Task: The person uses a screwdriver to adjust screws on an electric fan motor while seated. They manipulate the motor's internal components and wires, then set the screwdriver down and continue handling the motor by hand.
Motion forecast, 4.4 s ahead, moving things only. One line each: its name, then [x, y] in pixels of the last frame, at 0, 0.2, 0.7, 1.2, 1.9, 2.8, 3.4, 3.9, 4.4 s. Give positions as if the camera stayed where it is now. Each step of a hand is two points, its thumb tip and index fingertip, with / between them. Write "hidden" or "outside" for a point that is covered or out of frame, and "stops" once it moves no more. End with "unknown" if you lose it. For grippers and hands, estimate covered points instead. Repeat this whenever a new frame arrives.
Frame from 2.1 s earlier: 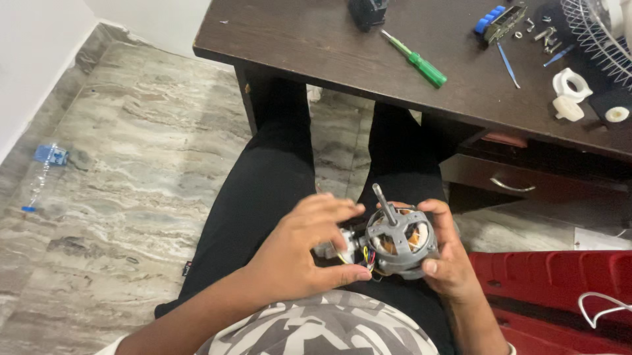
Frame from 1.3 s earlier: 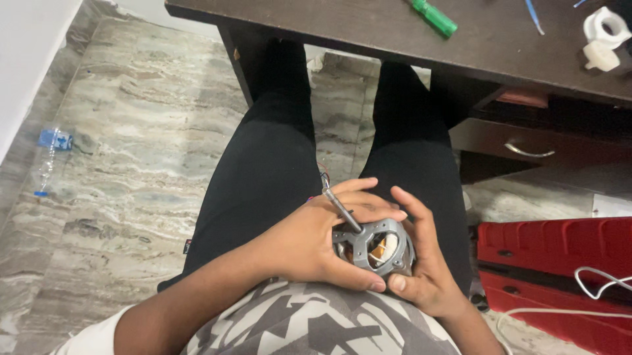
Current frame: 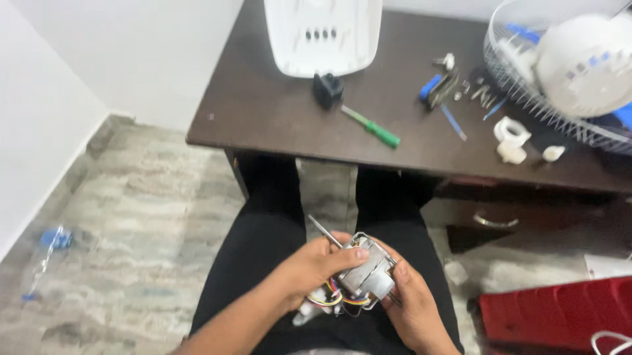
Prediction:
grey electric fan motor: [365, 270] [364, 250] [346, 239] [332, 236] [330, 247] stops
green-handled screwdriver: [371, 127] [371, 127] [371, 127] [371, 136] [362, 230] [342, 225] stops
left hand: [360, 255]/[362, 249] [364, 245]/[323, 212] [363, 242]/[343, 222] [336, 223]/[331, 218] [335, 238]/[324, 228] [337, 239]/[338, 233] [334, 241]/[330, 228] [337, 240]/[331, 230] [340, 239]/[330, 230]
right hand: [403, 266]/[368, 247] [396, 244]/[370, 242] [362, 214]/[366, 235] [375, 143]/[393, 132] [364, 232]/[375, 218] [347, 227]/[351, 215] [350, 223]/[350, 210] stops

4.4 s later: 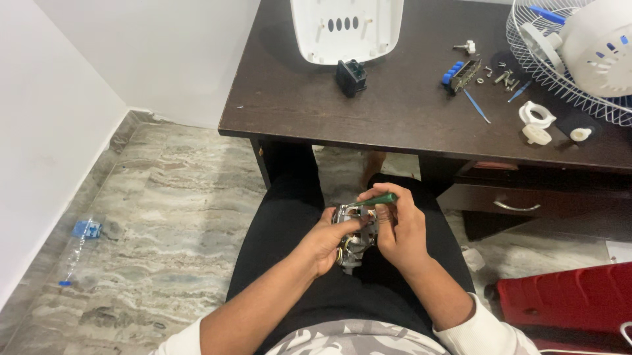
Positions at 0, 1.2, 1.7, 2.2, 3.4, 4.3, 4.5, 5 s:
grey electric fan motor: [355, 228] [372, 238] [373, 242] [372, 249] [366, 245] [362, 245] stops
green-handled screwdriver: [371, 201] [415, 249] [418, 253] [420, 264] [419, 252] [418, 252] [416, 254] [413, 258]
left hand: [363, 218]/[352, 211] [387, 255]/[356, 217] [387, 273]/[370, 214] [364, 286]/[371, 221] [368, 273]/[369, 219] [368, 268]/[374, 221] [366, 273]/[375, 227] [365, 274]/[375, 228]
right hand: [378, 201]/[377, 185] [417, 248]/[431, 250] [424, 254]/[423, 257] [423, 261]/[426, 267] [422, 250]/[426, 249] [421, 249]/[419, 251] [415, 256]/[421, 250] [415, 259]/[418, 254]

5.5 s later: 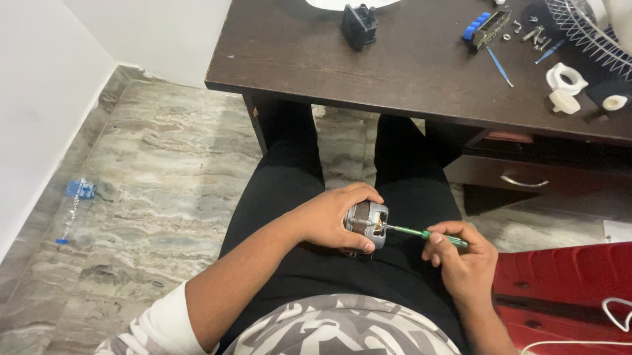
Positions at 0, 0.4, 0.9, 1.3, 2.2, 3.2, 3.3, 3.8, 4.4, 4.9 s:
grey electric fan motor: [365, 223] [367, 222] [367, 222] [367, 224] [368, 226] [367, 235] stops
green-handled screwdriver: [427, 235] [427, 236] [425, 237] [423, 233] [425, 234] [413, 262] stops
left hand: [370, 254]/[378, 203] [371, 253]/[380, 202] [371, 252]/[379, 201] [372, 253]/[378, 202] [373, 253]/[382, 206] [355, 272]/[386, 213] [358, 270]/[384, 218] [358, 267]/[381, 223] stops
right hand: [436, 234]/[431, 231] [434, 235]/[432, 231] [436, 228]/[428, 238] [426, 232]/[425, 233] [427, 236]/[428, 233] [403, 268]/[412, 252] [403, 270]/[410, 255] [401, 268]/[404, 259] [399, 265]/[405, 252] [406, 259]/[405, 251]

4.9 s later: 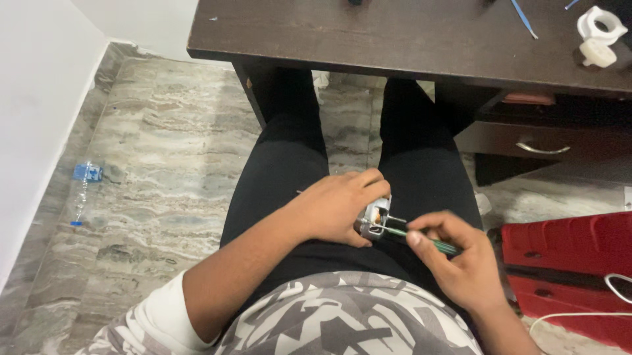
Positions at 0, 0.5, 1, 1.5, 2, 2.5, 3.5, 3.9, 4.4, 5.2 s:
grey electric fan motor: [371, 218] [364, 205] [363, 205] [365, 203] [378, 196] [382, 195] [364, 194] stops
green-handled screwdriver: [421, 240] [423, 181] [382, 174] [384, 174] [399, 164] [393, 162] [420, 160] [445, 177] [433, 190] [431, 183]
left hand: [365, 245]/[385, 198] [357, 242]/[373, 167] [362, 240]/[373, 178] [365, 237]/[371, 174] [374, 238]/[376, 159] [377, 234]/[389, 163] [373, 219]/[376, 163] [373, 214]/[379, 170] stops
right hand: [413, 238]/[413, 229] [396, 231]/[407, 184] [361, 242]/[373, 170] [365, 239]/[374, 168] [377, 234]/[386, 166] [386, 225]/[384, 169] [402, 209]/[418, 144] [450, 173]/[434, 167] [432, 189]/[436, 182] [427, 177]/[432, 170]

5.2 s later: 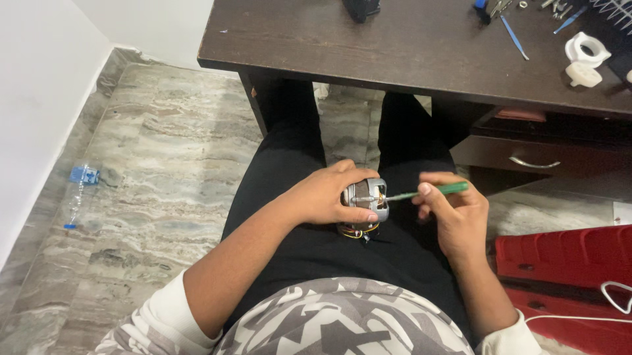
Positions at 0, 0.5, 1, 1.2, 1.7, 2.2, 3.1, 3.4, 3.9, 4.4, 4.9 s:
grey electric fan motor: [364, 200] [364, 198] [363, 197] [364, 199] [365, 200] [365, 198] [364, 202] [368, 210] [367, 216] [370, 221] [371, 221]
green-handled screwdriver: [429, 191] [428, 188] [423, 187] [426, 187] [426, 193] [428, 193] [422, 202] [425, 221] [428, 229] [427, 239] [427, 243]
left hand: [372, 221]/[377, 178] [372, 221]/[376, 178] [373, 220]/[376, 178] [373, 221]/[376, 179] [374, 221]/[380, 178] [373, 220]/[378, 178] [371, 225]/[378, 182] [372, 236]/[382, 189] [371, 252]/[383, 201] stops
right hand: [424, 186]/[429, 179] [434, 185]/[450, 168] [428, 188]/[442, 173] [433, 189]/[446, 171] [430, 192]/[443, 175] [431, 195]/[443, 179] [428, 206]/[428, 203] [428, 223]/[429, 219] [423, 226]/[427, 227] [431, 235]/[428, 239] [427, 239]/[431, 249]

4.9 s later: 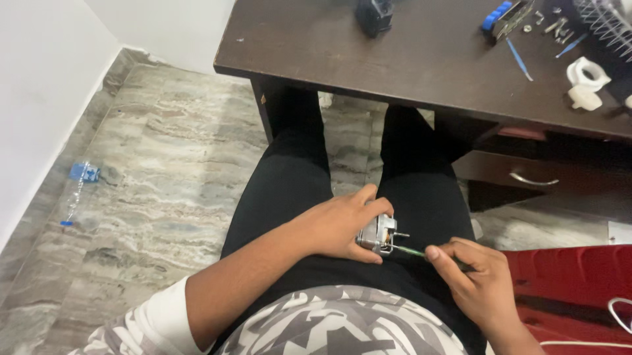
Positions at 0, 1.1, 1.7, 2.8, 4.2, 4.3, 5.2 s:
right hand: [430, 253]/[434, 262] [424, 252]/[427, 252] [423, 258]/[429, 248] [426, 258]/[429, 248] [428, 250]/[424, 249] stops

